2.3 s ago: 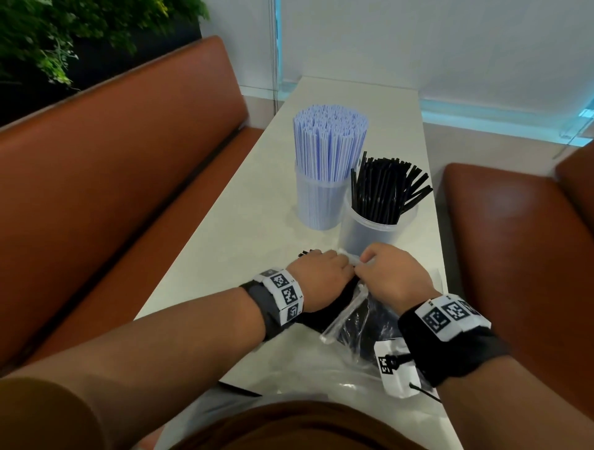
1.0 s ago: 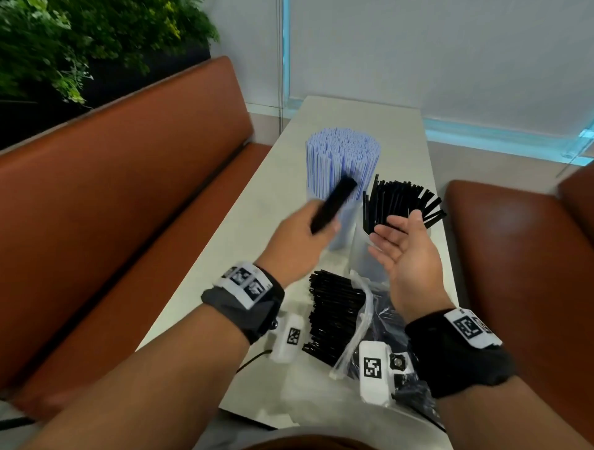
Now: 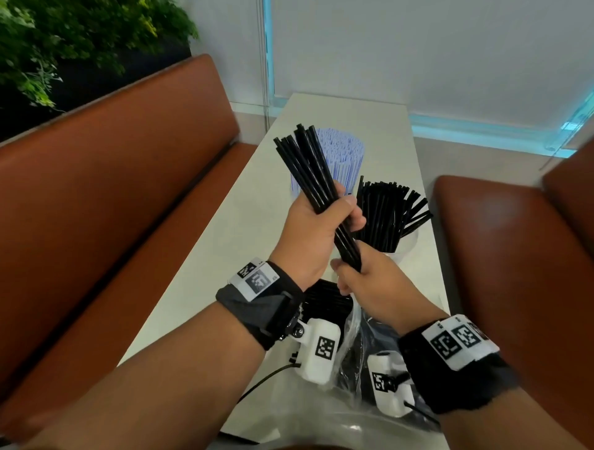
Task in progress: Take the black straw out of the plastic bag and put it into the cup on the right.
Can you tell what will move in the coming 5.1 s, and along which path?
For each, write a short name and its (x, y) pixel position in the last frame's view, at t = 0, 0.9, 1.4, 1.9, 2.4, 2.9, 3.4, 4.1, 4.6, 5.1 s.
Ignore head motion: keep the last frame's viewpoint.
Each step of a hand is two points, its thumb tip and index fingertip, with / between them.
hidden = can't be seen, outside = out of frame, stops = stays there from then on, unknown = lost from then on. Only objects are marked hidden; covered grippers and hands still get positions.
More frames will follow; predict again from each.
bunch of black straws: (321, 195) (360, 207) hidden hidden hidden hidden hidden hidden hidden hidden
bunch of black straws: hidden hidden hidden (314, 283) (313, 283) (281, 279) (312, 266) (330, 192) (329, 192) (337, 158)
left hand: (349, 200)/(342, 194) (368, 215)/(357, 217) (338, 248)/(323, 236) (354, 323)/(353, 302) (350, 311)/(350, 300) (254, 284)/(256, 282) (312, 273)/(315, 260) (357, 187)/(352, 177) (355, 199)/(351, 193) (347, 133)/(343, 127)
right hand: (333, 262)/(338, 268) (366, 253)/(374, 263) (361, 259)/(360, 256) (360, 290)/(369, 303) (361, 288)/(366, 283) (362, 265)/(367, 288) (351, 227)/(334, 245) (379, 225)/(335, 236) (327, 269)/(334, 264) (359, 256)/(367, 236)

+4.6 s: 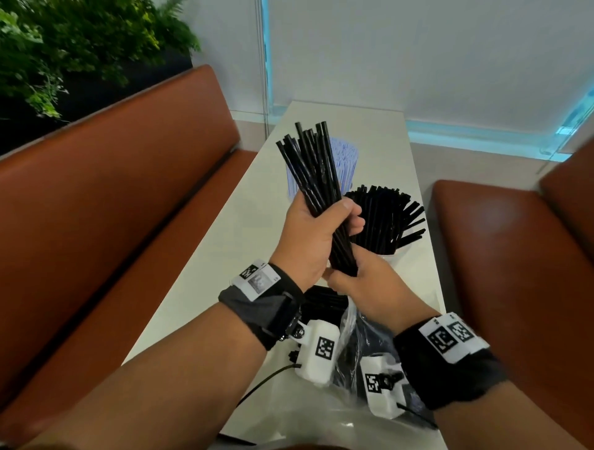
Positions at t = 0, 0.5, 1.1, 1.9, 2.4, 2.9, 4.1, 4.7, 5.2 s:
bunch of black straws: (324, 197) (330, 165) (355, 204) hidden hidden hidden hidden hidden hidden
bunch of black straws: hidden hidden hidden hidden hidden (311, 289) (302, 270) (333, 267) (321, 202)
left hand: (348, 204)/(345, 198) (339, 140)/(335, 135) (371, 208)/(358, 213) (387, 215)/(378, 180) (341, 215)/(338, 206) (353, 329)/(348, 311) (272, 281)/(278, 273) (342, 273)/(342, 257) (335, 174)/(326, 165)
right hand: (322, 271)/(329, 267) (355, 259)/(362, 240) (364, 259)/(370, 260) (366, 263)/(365, 255) (369, 260)/(368, 246) (356, 288)/(361, 296) (356, 239)/(348, 229) (347, 232)/(331, 239) (381, 226)/(346, 238)

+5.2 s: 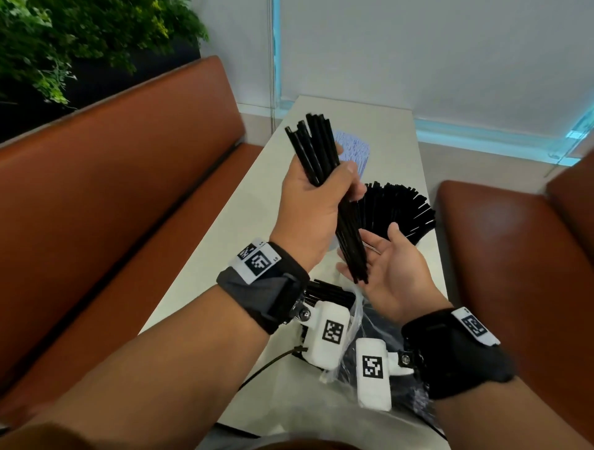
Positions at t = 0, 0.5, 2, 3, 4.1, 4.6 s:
bunch of black straws: (334, 197) (337, 181) hidden hidden hidden hidden
bunch of black straws: hidden hidden hidden hidden (309, 286) (278, 269)
clear plastic bag of black straws: (371, 336) (371, 336) (371, 336) (371, 336) (365, 354) (367, 346)
left hand: (350, 169)/(341, 159) (350, 159)/(341, 149) (390, 209)/(365, 171) (338, 215)/(334, 219) (332, 304)/(332, 290) (263, 274)/(272, 266)
right hand: (391, 223)/(354, 234) (390, 219)/(351, 231) (373, 256)/(376, 259) (362, 266)/(360, 259) (363, 281)/(358, 269) (368, 247)/(357, 260)

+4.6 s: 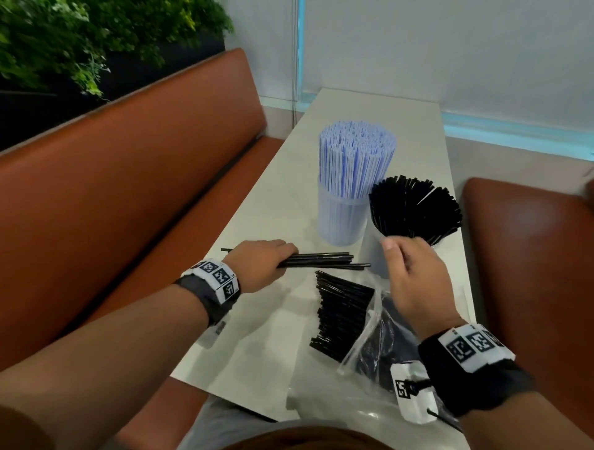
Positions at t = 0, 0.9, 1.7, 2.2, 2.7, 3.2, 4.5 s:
bunch of black straws: (299, 260) (340, 173) (351, 190) (361, 187) (389, 176) hidden hidden
left hand: (284, 265)/(293, 257) (362, 163)/(358, 154) (374, 187)/(366, 174) (369, 130)/(366, 116) (400, 134)/(398, 122) (425, 189)/(416, 157) (351, 265)/(354, 262)
right hand: (393, 240)/(380, 253) (424, 208)/(369, 220) (351, 255)/(357, 258) (404, 261)/(401, 232) (400, 249)/(401, 256) (395, 249)/(396, 251) (399, 253)/(399, 245)

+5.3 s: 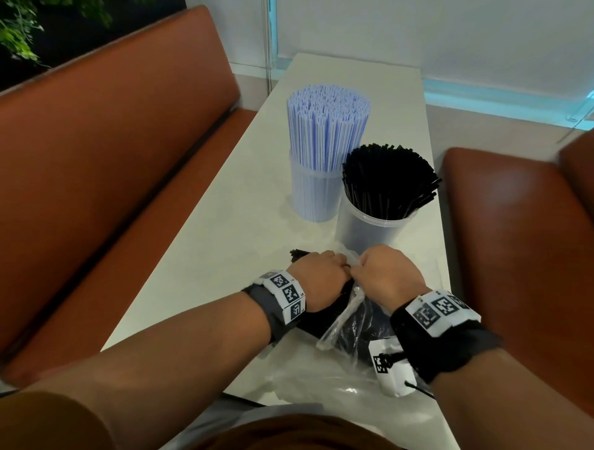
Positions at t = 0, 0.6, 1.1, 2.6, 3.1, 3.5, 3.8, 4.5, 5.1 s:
bunch of black straws: (304, 256) (271, 244) (299, 248) (338, 176) (349, 147) (354, 126) (365, 115) hidden hidden
clear plastic bag of black straws: (358, 332) (359, 320) stops
left hand: (342, 286)/(346, 274) (237, 248)/(246, 245) (303, 254)/(306, 239) (357, 162)/(353, 146) (359, 120)/(354, 107) (359, 99)/(357, 90) (368, 80)/(367, 72) (405, 155)/(374, 105) (402, 185)/(402, 152)
right hand: (355, 269)/(366, 279) (337, 226)/(337, 227) (329, 213)/(324, 222) (338, 243)/(342, 246) (380, 226)/(385, 228) (378, 224)/(387, 231) (381, 224)/(387, 233) (379, 227)/(381, 223) (378, 228)/(381, 223)

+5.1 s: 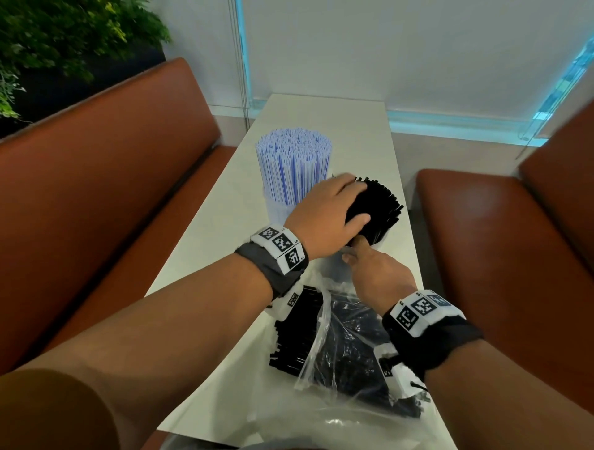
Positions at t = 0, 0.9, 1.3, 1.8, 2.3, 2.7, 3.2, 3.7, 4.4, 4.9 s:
bunch of black straws: hidden (285, 292) (283, 298) (251, 291) (280, 292) (291, 270) (280, 220) (278, 219) (304, 199) (325, 165)
left hand: (364, 215)/(362, 185) (327, 326)/(328, 306) (321, 316)/(323, 308) (241, 291)/(248, 284) (292, 299)/(301, 271) (294, 276)/(307, 246) (290, 205)/(279, 186) (294, 213)/(287, 201) (313, 153)/(308, 140) (326, 118)/(322, 106)
right hand: (350, 256)/(352, 250) (328, 289)/(337, 301) (328, 286)/(336, 298) (336, 283)/(326, 278) (309, 249)/(299, 261) (333, 235)/(314, 244) (344, 236)/(307, 251) (285, 287)/(282, 271) (356, 257)/(361, 234) (351, 252)/(362, 257)

